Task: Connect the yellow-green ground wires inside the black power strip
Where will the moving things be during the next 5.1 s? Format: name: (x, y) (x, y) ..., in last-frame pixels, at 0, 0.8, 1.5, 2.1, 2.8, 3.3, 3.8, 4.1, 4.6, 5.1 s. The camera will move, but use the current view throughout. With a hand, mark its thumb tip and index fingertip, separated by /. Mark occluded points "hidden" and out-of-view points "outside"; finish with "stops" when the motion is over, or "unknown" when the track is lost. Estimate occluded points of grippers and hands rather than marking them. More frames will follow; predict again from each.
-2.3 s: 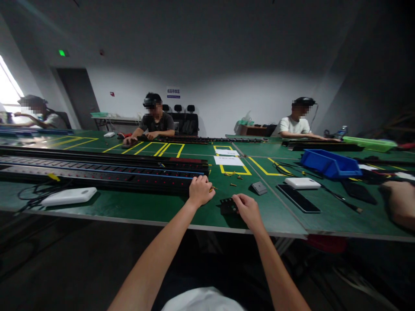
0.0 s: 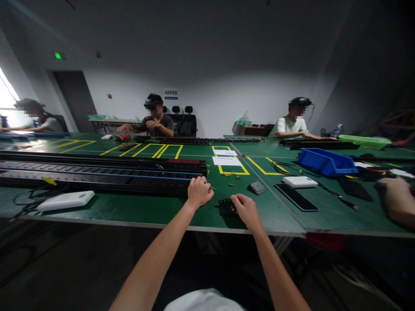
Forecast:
black power strip end cap: (226, 206) (226, 206) (226, 206) (227, 205) (227, 204) (227, 203) (229, 206) (227, 200) (221, 199) (218, 196)
right hand: (232, 196)/(231, 203) (232, 196)/(230, 203) (232, 196)/(231, 203) (231, 197)/(230, 200) (236, 199)/(230, 199) (236, 200)/(229, 192) (229, 199)/(230, 200) (232, 200)/(230, 198) (229, 199)/(225, 198) (218, 199)/(215, 195)

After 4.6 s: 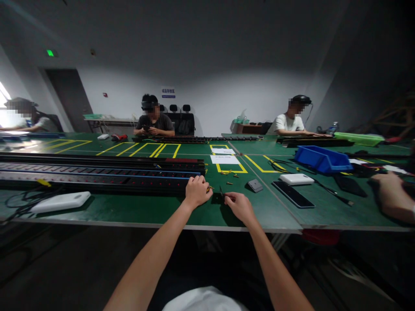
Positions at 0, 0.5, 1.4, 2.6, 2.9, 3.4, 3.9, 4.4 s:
left hand: (211, 188)/(207, 188) (215, 187)/(208, 188) (213, 184)/(207, 188) (209, 182)/(207, 186) stops
right hand: (227, 197)/(223, 196) (215, 198)/(213, 193) (215, 200)/(212, 186) (214, 201)/(209, 185) (216, 198)/(212, 185) (215, 198)/(214, 186) (214, 200)/(211, 185) (213, 200)/(209, 184)

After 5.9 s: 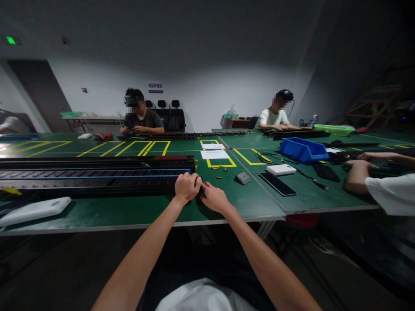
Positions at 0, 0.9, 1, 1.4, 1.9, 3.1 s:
right hand: (203, 195)/(198, 181) (202, 194)/(198, 184) (202, 193)/(198, 185) (202, 192)/(199, 187) (202, 194)/(199, 182) (214, 196)/(209, 196)

